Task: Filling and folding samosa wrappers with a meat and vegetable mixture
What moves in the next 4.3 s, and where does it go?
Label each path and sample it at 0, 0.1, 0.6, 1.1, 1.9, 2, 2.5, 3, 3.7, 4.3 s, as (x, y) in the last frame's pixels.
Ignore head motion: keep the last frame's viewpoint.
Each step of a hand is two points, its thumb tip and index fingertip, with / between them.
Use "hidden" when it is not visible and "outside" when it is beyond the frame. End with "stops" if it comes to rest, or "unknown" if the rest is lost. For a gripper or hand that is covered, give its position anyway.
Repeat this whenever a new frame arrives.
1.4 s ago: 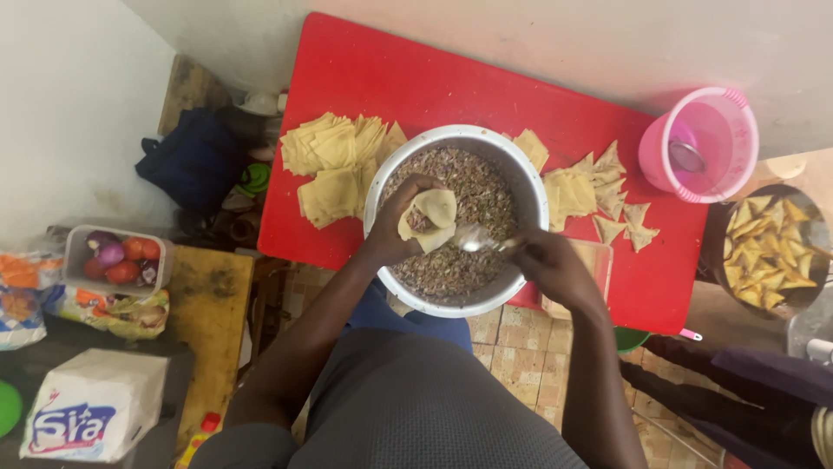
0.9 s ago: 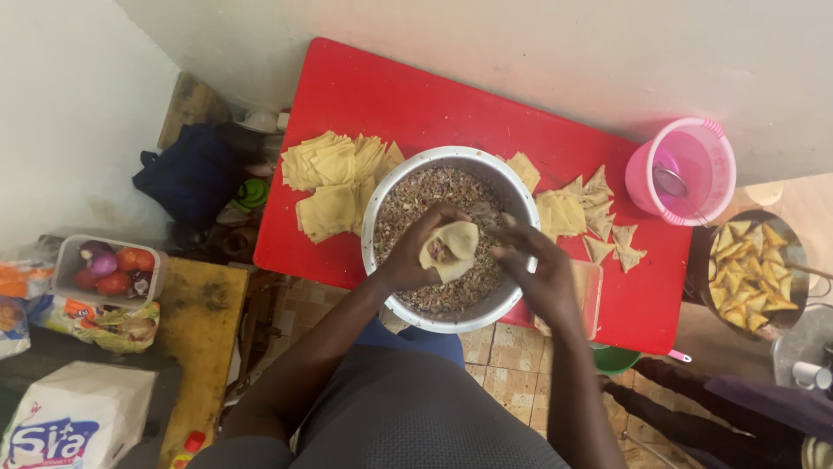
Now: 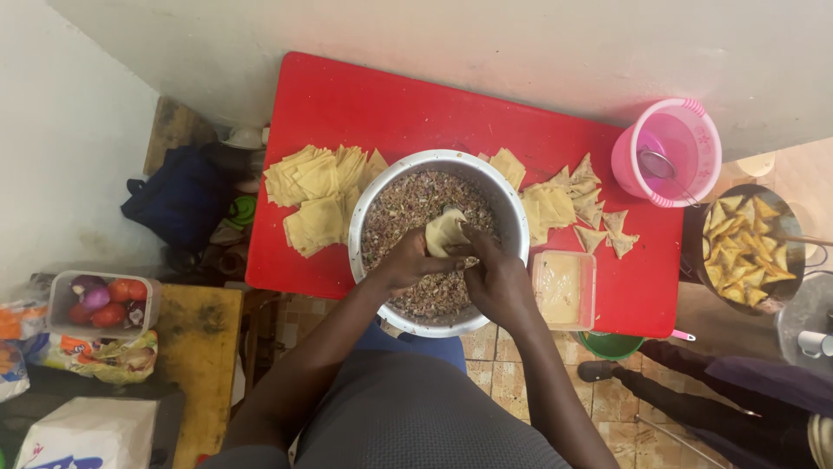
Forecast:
filled samosa wrapper: (448, 234) (450, 243) (458, 258) (495, 254) (517, 235) (522, 243) (507, 218) (569, 253) hidden hidden
flat pastry wrapper: (551, 206) (551, 206) (551, 206) (551, 206) (551, 206) (551, 206) (551, 206) (551, 206) (552, 205) (531, 198)
left hand: (463, 269)/(465, 239) (463, 271)/(471, 246) (477, 278)/(484, 259) (498, 250)/(499, 243) (520, 237)/(523, 224) (526, 251)/(531, 233) (495, 216)/(498, 212) (562, 263)/(561, 251) (579, 165)/(583, 147) (523, 212)/(527, 184)
right hand: (472, 270)/(460, 226) (469, 273)/(458, 230) (469, 268)/(466, 254) (523, 255)/(538, 241) (600, 289)/(607, 282) (612, 277)/(617, 270) (508, 245)/(520, 226) (575, 273)/(606, 253) (533, 241)/(527, 216) (564, 189)/(559, 184)

